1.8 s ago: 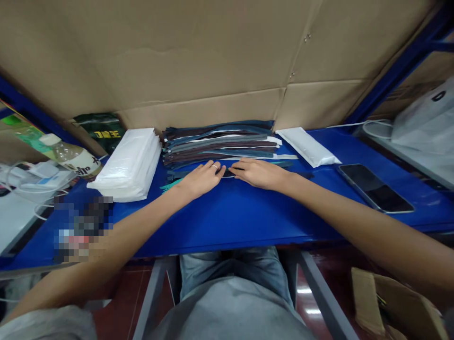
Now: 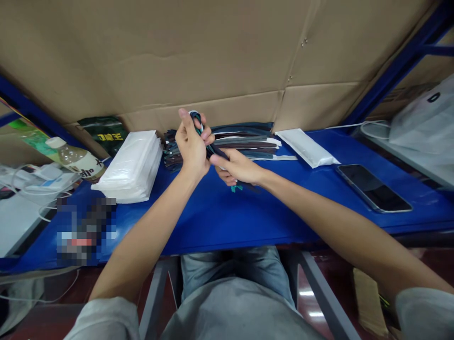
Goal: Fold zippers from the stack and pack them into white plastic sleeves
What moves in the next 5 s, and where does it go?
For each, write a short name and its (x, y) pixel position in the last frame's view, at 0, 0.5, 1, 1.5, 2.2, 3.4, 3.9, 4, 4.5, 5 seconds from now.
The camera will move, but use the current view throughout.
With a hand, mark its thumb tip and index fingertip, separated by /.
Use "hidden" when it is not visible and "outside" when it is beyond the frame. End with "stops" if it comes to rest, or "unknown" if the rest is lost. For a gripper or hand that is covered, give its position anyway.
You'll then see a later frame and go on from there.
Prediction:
bundle of teal, white and dark zippers: (213, 149) (226, 160) (233, 156) (279, 165) (247, 178) (235, 174) (235, 174) (235, 174) (234, 174) hidden
white plastic sleeve: (130, 160) (130, 160) (187, 176) (217, 185) (210, 182) (203, 180) (203, 181) (202, 181) (202, 181) (198, 183)
right hand: (210, 156)/(220, 166) (231, 175)/(239, 177) (238, 171)/(247, 173) (281, 178)/(293, 181) (245, 192)/(260, 188) unknown

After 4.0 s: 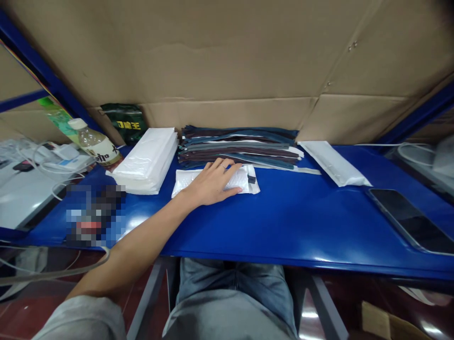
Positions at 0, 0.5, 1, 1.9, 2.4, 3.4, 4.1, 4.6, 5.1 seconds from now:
white plastic sleeve: (216, 181) (215, 182) (212, 183) (221, 180) (218, 181) (220, 180) (405, 124) (364, 160) (347, 159)
left hand: (241, 189)/(244, 166) (237, 196)/(232, 165) (240, 180)/(240, 165) (229, 177)/(211, 162) (240, 186)/(249, 174) (241, 187)/(247, 183) (243, 173)/(242, 172) (240, 179)/(239, 181) (245, 185)/(244, 186)

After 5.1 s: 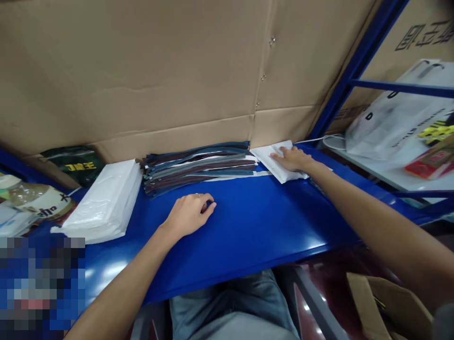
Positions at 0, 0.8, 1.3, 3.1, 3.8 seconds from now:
gray zipper: hidden (200, 172) (205, 165) (212, 166) (209, 168)
left hand: (213, 205)/(214, 205) (151, 183)/(153, 179) (191, 183)/(197, 183) (203, 189)/(204, 190) (210, 193)/(211, 193)
right hand: (271, 154)/(280, 151) (216, 187)/(215, 182) (206, 198)/(202, 192) unknown

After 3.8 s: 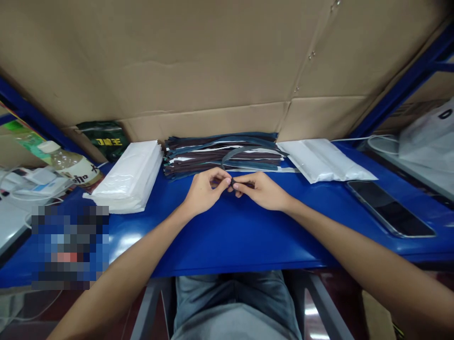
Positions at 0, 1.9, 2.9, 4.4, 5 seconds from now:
gray zipper: (234, 154) (234, 154) (232, 175) (228, 186) (228, 186)
left hand: (232, 180)/(232, 181) (232, 180)/(229, 181) (182, 167)/(181, 164) (173, 175)/(166, 177) (168, 170)/(173, 166)
right hand: (233, 187)/(230, 193) (239, 179)/(243, 179) unknown

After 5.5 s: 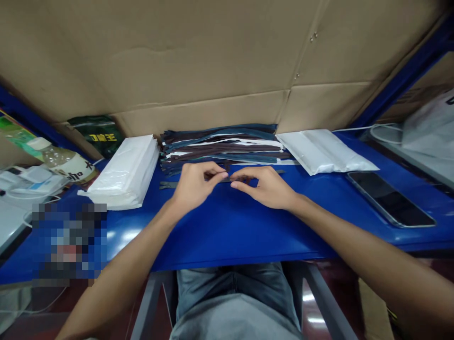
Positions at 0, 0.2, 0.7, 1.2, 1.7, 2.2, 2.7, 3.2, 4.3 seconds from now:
dark brown zipper: (221, 168) (229, 168) (232, 167) (223, 162) (225, 168) (231, 165) (227, 176) stops
left hand: (227, 173)/(227, 175) (233, 176)/(236, 179) (222, 170)/(225, 171) (175, 156)/(173, 149) (234, 185)/(231, 186) (197, 169)/(197, 172) (166, 186)/(164, 189) (165, 170)/(163, 164) (169, 164)/(170, 160)
right hand: (232, 184)/(230, 181) (233, 179)/(233, 183) (240, 171)/(241, 178) (274, 161)/(275, 165) (238, 183)/(238, 182) (267, 168)/(262, 166) (296, 170)/(292, 168) (279, 159)/(289, 161) (268, 162)/(276, 166)

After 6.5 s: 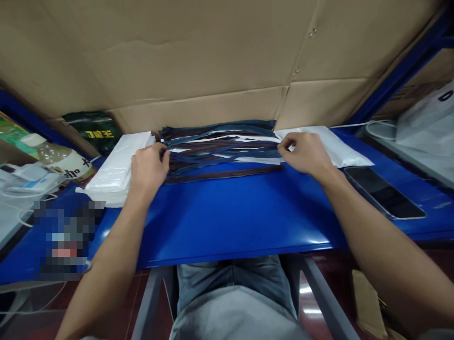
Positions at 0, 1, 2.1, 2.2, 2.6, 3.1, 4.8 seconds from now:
navy blue zipper: (223, 151) (222, 162) (228, 179) stops
dark brown zipper: hidden hidden hidden hidden (222, 146) (215, 156) (223, 143)
left hand: (171, 155)/(170, 145) (224, 179)/(224, 180) (164, 173)/(159, 174) (168, 172)/(165, 171) (171, 169)/(170, 164) (175, 139)/(173, 143) (177, 143)/(177, 147)
right hand: (280, 147)/(281, 151) (231, 179)/(233, 182) (284, 161)/(293, 163) (282, 157)/(290, 158) (279, 156)/(285, 157) (271, 159)/(276, 161) (274, 142)/(273, 148)

